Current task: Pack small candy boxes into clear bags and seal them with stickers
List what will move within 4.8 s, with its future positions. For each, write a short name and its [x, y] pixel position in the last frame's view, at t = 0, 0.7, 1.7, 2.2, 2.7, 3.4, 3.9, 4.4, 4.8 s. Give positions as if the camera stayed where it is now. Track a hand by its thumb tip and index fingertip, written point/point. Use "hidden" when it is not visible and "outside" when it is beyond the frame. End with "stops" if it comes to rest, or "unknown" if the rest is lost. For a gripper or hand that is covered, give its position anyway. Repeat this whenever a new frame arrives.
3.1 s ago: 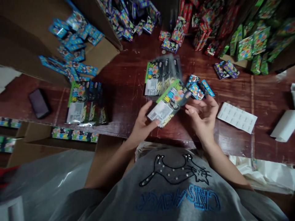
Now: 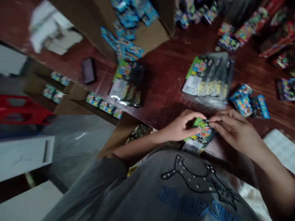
clear printed candy bag (first): [199, 136] hidden [120, 71] stops
clear printed candy bag (second): [195, 76] [195, 76] [202, 129] [207, 121] [217, 124] stops
blue candy box (first): [261, 107] [261, 107] [261, 107] [261, 107] [261, 107] [269, 112] [244, 147] [241, 148] [246, 140]
blue candy box (second): [243, 105] [243, 105] [243, 105] [243, 105] [243, 105] [240, 111] [237, 115] stops
purple candy box (first): outside outside outside outside outside outside [263, 164] [251, 163] [252, 152]
right hand: [210, 126]/[207, 121] [191, 97]/[190, 91] [216, 129]/[217, 129] [215, 114]/[211, 118] [241, 112]/[257, 100] [292, 102]/outside [248, 158]/[265, 155] [241, 167]/[257, 158] [250, 160]/[257, 153]

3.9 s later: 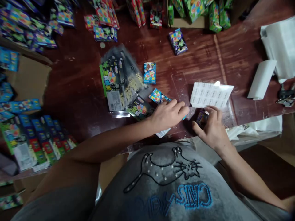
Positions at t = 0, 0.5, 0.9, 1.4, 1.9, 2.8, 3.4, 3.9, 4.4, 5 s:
clear printed candy bag (second): [147, 114] [147, 114] [147, 114] [150, 122] [153, 128] [151, 129] [154, 128] [151, 129] stops
blue candy box (first): [183, 115] [184, 117] [180, 111] [182, 119] [180, 117] [170, 127] hidden hidden hidden hidden
purple candy box (first): [202, 118] [198, 122] [194, 113] [193, 115] [190, 121] [179, 127] hidden hidden hidden hidden
red candy box (first): hidden hidden hidden hidden hidden hidden hidden outside [176, 110] [185, 116]
green candy box: hidden hidden hidden hidden hidden hidden hidden [212, 18] [201, 97] [203, 119]
left hand: [182, 111]/[183, 112] [186, 109]/[177, 104] [176, 126]/[176, 100] [159, 136]/[175, 116] [154, 137]/[156, 119] [154, 136]/[158, 116] [157, 140]/[157, 118] [142, 9]/outside [171, 105]/[178, 102] [186, 121]/[179, 110]
right hand: [191, 122]/[202, 108] [194, 131]/[202, 113] [194, 122]/[201, 108] [188, 132]/[186, 101] [180, 127]/[185, 108] [181, 138]/[173, 118] [171, 133]/[174, 111] [204, 25]/[214, 9] [202, 106]/[198, 98] [195, 124]/[202, 107]

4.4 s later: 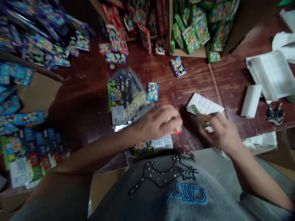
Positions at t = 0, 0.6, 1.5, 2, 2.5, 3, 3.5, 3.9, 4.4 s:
clear printed candy bag (second): [152, 145] [152, 145] [152, 145] [152, 145] [152, 145] [153, 142] [155, 144] [156, 143] [161, 139]
red candy box (first): [177, 128] [185, 131] [198, 147] [193, 138] [193, 138] [178, 139] [175, 142] hidden hidden
green candy box: [200, 117] [202, 135] [206, 138] [208, 140] [204, 139] [187, 141] [180, 142] [177, 142] hidden
left hand: [173, 123]/[179, 121] [186, 136]/[180, 125] [196, 141]/[201, 136] [192, 145]/[197, 123] [191, 145]/[200, 120] [160, 150]/[161, 131] [163, 152]/[165, 132] [164, 149]/[164, 130] [165, 135]/[155, 118]
right hand: [201, 125]/[197, 117] [195, 139]/[201, 123] unknown

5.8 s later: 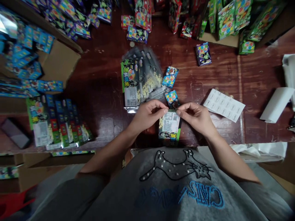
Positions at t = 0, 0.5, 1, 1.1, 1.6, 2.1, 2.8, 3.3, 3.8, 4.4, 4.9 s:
clear printed candy bag (second): [170, 127] [185, 129] [195, 132] [196, 132] [189, 134] [154, 134] [147, 141] [149, 142] [153, 145] [159, 146] [160, 142]
white sticker sheet: [224, 106] [217, 102] [221, 105] [220, 106] [224, 105] stops
left hand: [168, 109]/[166, 109] [191, 116]/[189, 115] [210, 119]/[210, 120] [209, 120]/[210, 119] [192, 124]/[195, 119] [150, 122]/[140, 114] [141, 133]/[131, 122] [143, 135]/[133, 126] [148, 138]/[147, 128] [152, 132]/[153, 127] [156, 134]/[157, 129]
right hand: [177, 111]/[178, 110] [216, 103]/[210, 100] [226, 97]/[225, 97] [230, 103]/[228, 104] [198, 125]/[199, 104] [168, 126]/[169, 99] [154, 126]/[159, 106] [151, 130]/[145, 99] [163, 133]/[160, 112] [170, 134]/[174, 109] [170, 137]/[164, 126]

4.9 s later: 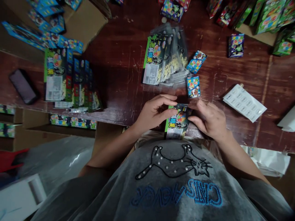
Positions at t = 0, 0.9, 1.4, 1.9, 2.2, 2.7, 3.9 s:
clear printed candy bag (second): [177, 121] [183, 118] [180, 118] [25, 55] [37, 80] [42, 74] [42, 74]
clear printed candy bag (third): [153, 60] [153, 60] [153, 60] [153, 60] [153, 60] [154, 63] [162, 88]
left hand: [177, 110]/[177, 107] [183, 105]/[184, 104] [181, 104]/[184, 102] outside [27, 51]/[26, 47] [157, 54]/[153, 45] [161, 86]/[156, 93]
right hand: [186, 120]/[189, 102] [206, 106]/[207, 82] [188, 106]/[188, 98] [165, 70]/[163, 55] [174, 70]/[177, 56] [153, 70]/[164, 53] [161, 80]/[166, 86]

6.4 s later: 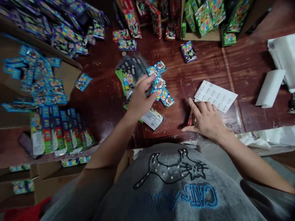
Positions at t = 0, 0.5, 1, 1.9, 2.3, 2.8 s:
blue candy box (second): [166, 98] [177, 121] [182, 110] [179, 118] stops
purple candy box (second): [189, 52] [189, 52] [189, 52] [190, 51] [196, 104] [192, 114]
red candy box (second): [191, 117] [199, 117] [208, 119] [203, 118] stops
blue candy box (third): [158, 87] [166, 95] stops
blue candy box (fourth): [154, 79] [160, 81] stops
left hand: [159, 93]/[157, 78] [174, 119]/[185, 116] [187, 116]/[184, 102] [181, 52]/[188, 47] [176, 46]/[179, 44] [194, 51]/[198, 49]
right hand: [183, 130]/[191, 100] [195, 127]/[201, 98] [201, 127]/[211, 100] [191, 52]/[196, 43] [199, 94]/[189, 97] [228, 29]/[227, 38]

